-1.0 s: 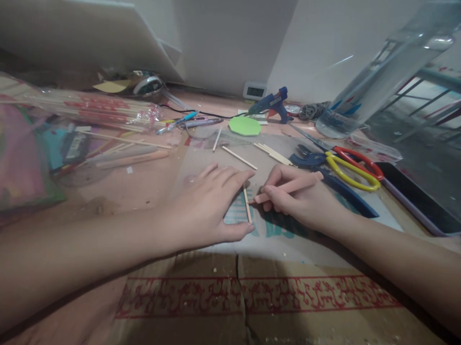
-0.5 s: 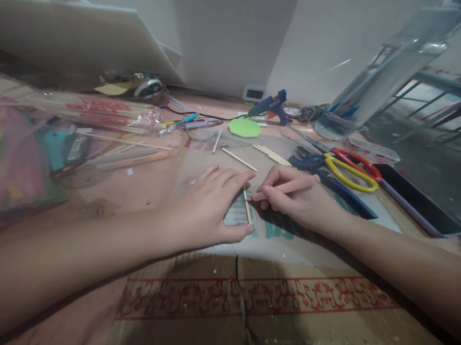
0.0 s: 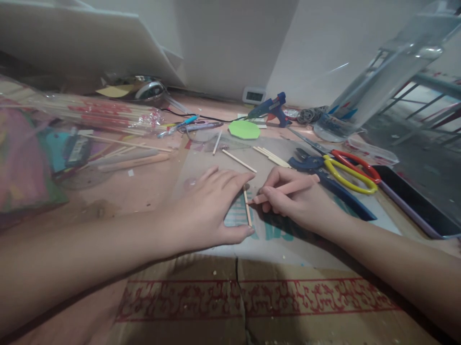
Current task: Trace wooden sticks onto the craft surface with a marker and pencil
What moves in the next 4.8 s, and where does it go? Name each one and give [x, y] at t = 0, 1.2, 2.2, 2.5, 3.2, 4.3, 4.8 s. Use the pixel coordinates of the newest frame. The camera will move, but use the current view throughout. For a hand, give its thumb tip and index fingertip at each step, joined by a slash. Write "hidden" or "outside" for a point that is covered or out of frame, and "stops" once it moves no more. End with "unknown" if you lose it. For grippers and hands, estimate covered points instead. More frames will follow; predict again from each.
peach-pink marker: [286, 189] [289, 190] [288, 188] [288, 195] [286, 188] [288, 182] [299, 174]
short wooden stick: [247, 208] [249, 216] [249, 216] [249, 217] [249, 215] [248, 215] [258, 222]
left hand: [249, 227]/[252, 179] [252, 240]/[255, 182] [251, 240]/[256, 183] [252, 241]/[255, 183] [251, 241]/[254, 182] [249, 238]/[256, 180] [250, 233]/[281, 184]
right hand: [259, 188]/[264, 207] [260, 189]/[268, 210] [260, 187]/[269, 207] [257, 197]/[267, 210] [261, 187]/[267, 203] [264, 176]/[268, 190] [265, 182]/[283, 173]

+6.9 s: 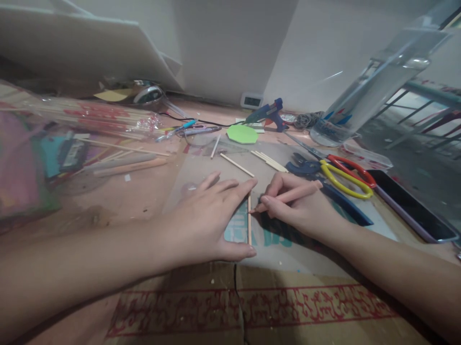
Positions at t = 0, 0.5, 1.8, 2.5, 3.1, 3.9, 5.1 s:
peach-pink marker: [290, 196] [288, 193] [285, 182] [285, 180] [300, 177] [291, 178] [289, 188]
short wooden stick: [249, 220] [249, 220] [248, 222] [248, 219] [260, 223] [256, 219] [250, 229]
left hand: [253, 253]/[253, 183] [252, 253]/[253, 184] [252, 253]/[252, 186] [250, 251]/[256, 186] [251, 255]/[275, 182] [253, 256]/[262, 185] [253, 274]/[251, 198]
right hand: [258, 199]/[272, 209] [258, 195]/[271, 204] [257, 184]/[269, 191] [260, 178]/[270, 187] [264, 185]/[271, 172] [257, 184]/[264, 175] [260, 185]/[275, 194]

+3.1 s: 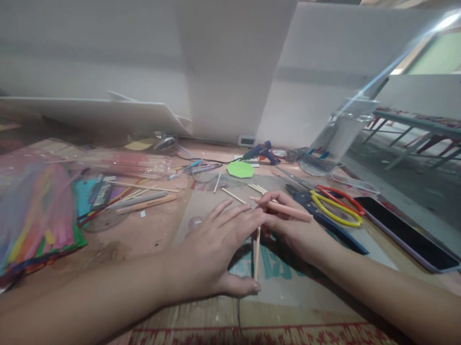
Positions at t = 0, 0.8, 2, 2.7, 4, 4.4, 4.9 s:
peach-pink marker: [285, 209] [279, 210] [280, 218] [280, 217] [272, 205] [282, 214] [287, 215]
short wooden stick: [257, 253] [254, 249] [251, 261] [250, 260] [252, 247] stops
left hand: [253, 289]/[266, 214] [255, 290]/[257, 216] [256, 310]/[250, 228] [256, 310]/[251, 229] [255, 290]/[255, 219] [255, 296]/[251, 222] [253, 292]/[249, 221]
right hand: [257, 217]/[263, 205] [252, 217]/[258, 207] [256, 216]/[269, 224] [257, 213]/[268, 221] [265, 206]/[260, 208] [259, 216]/[258, 227] [261, 213]/[266, 220]

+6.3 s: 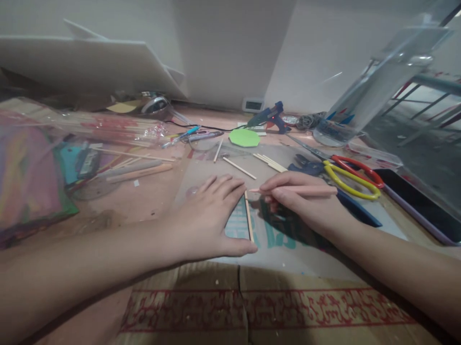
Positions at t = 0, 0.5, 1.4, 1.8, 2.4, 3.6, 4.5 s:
peach-pink marker: [295, 192] [287, 197] [287, 201] [287, 204] [288, 208] [315, 185] [291, 196]
short wooden stick: [249, 217] [248, 216] [248, 216] [248, 216] [247, 215] [252, 214] [259, 219]
left hand: [255, 251]/[246, 189] [256, 249]/[246, 188] [254, 249]/[247, 192] [254, 248]/[245, 192] [255, 248]/[245, 191] [254, 251]/[250, 184] [257, 261]/[264, 181]
right hand: [266, 190]/[264, 194] [260, 202]/[272, 206] [257, 209]/[270, 213] [255, 216]/[271, 215] [258, 224]/[272, 220] [274, 181]/[274, 187] [258, 206]/[273, 197]

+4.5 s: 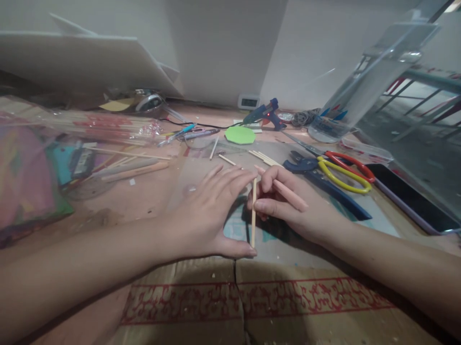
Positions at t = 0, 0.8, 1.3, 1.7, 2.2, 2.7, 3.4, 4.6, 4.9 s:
peach-pink marker: [284, 191] [291, 194] [289, 195] [288, 198] [288, 203] [289, 206] [289, 206] [290, 213] [290, 213]
short wooden stick: [254, 214] [246, 211] stops
left hand: [252, 255]/[259, 177] [249, 245]/[245, 186] [250, 244]/[245, 187] [250, 244]/[243, 188] [249, 244]/[243, 187] [249, 243]/[242, 188] [248, 241]/[240, 186] stops
right hand: [252, 201]/[267, 192] [259, 188]/[276, 193] [259, 192]/[274, 197] [258, 196]/[274, 201] [256, 203]/[273, 206] [255, 208]/[273, 210] [254, 210]/[273, 211] [256, 225]/[274, 219] [255, 221]/[273, 217]

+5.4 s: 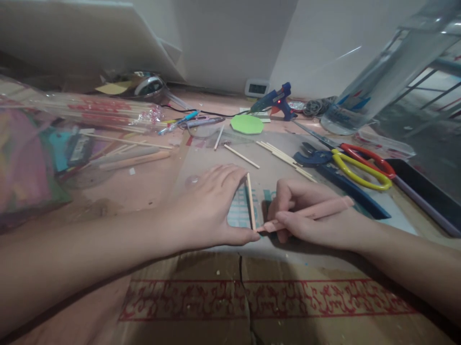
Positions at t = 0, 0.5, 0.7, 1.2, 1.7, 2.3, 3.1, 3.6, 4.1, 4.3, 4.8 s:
peach-pink marker: [308, 214] [308, 189] [305, 191] [302, 191] [303, 189] [307, 182] [303, 188] [301, 177] [300, 178] [304, 180] [300, 174]
left hand: [254, 234]/[248, 179] [255, 242]/[255, 179] [255, 244]/[251, 181] [255, 244]/[251, 182] [255, 245]/[252, 183] [251, 246]/[256, 188] [256, 245]/[255, 186] stops
right hand: [263, 221]/[285, 218] [273, 182]/[288, 188] [271, 187]/[285, 193] [270, 185]/[285, 190] [270, 184]/[285, 189] [278, 178]/[271, 185] [268, 187]/[280, 195] [270, 172]/[277, 183] [268, 173]/[278, 184] [270, 173]/[280, 187] [271, 167]/[275, 182]

